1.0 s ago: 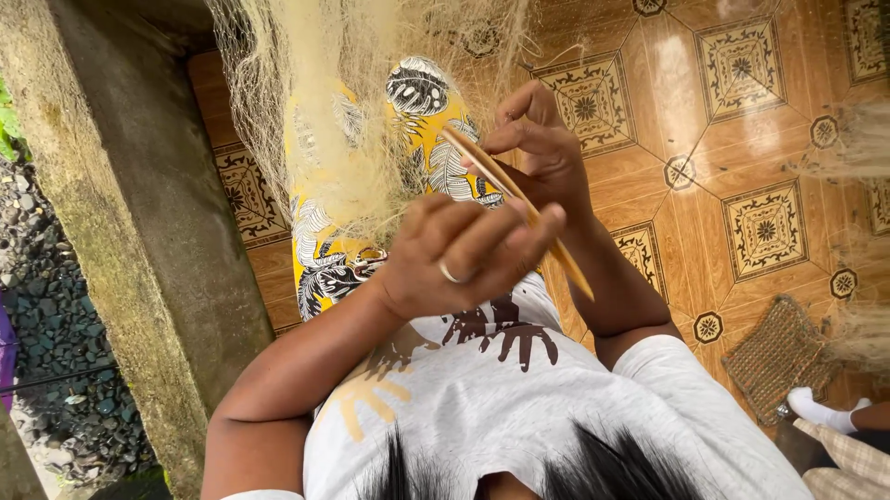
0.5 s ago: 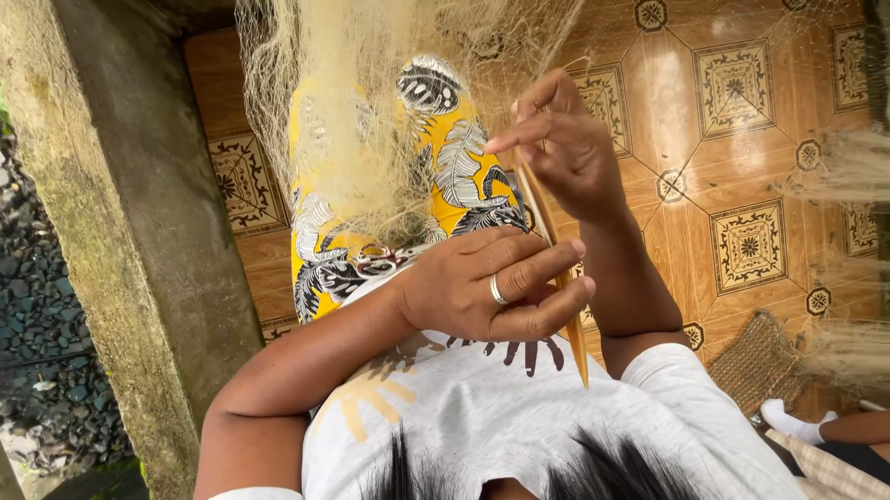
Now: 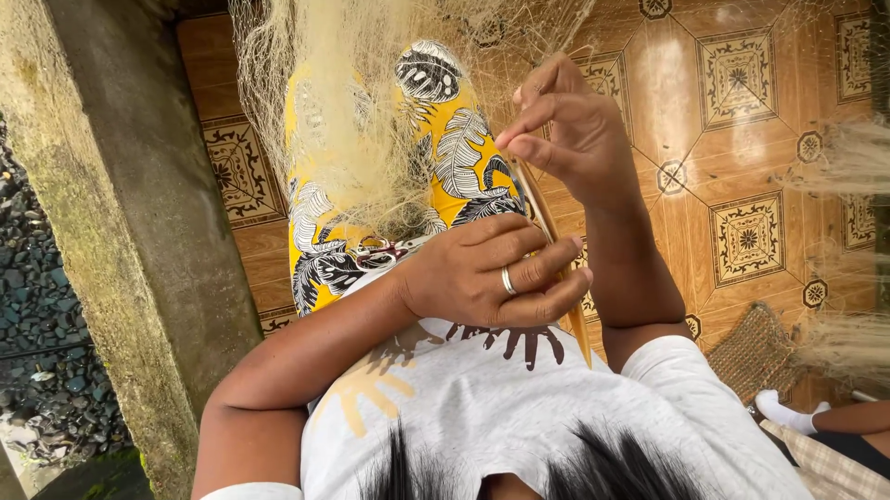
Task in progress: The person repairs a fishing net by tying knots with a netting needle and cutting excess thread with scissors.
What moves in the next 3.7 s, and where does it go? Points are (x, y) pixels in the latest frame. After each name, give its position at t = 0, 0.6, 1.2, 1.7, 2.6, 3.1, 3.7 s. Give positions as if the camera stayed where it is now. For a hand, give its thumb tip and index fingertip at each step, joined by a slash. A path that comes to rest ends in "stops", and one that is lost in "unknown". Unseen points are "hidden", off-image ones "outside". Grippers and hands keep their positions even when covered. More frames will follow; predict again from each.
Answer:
orange netting needle: (553, 253) (532, 262) (501, 226) (457, 178) (420, 129) (410, 101) (458, 130)
left hand: (570, 289)/(584, 282) (524, 258)/(528, 244) (490, 236)/(499, 207) (458, 195)/(458, 174) (463, 148)/(454, 154) (457, 123)/(456, 130) (511, 149)/(495, 132)
right hand: (510, 148)/(506, 143) (524, 132)/(522, 133) (512, 107)/(507, 108) (514, 97)/(510, 102) (506, 122)/(502, 116) (512, 131)/(503, 130) (533, 139)/(526, 141)

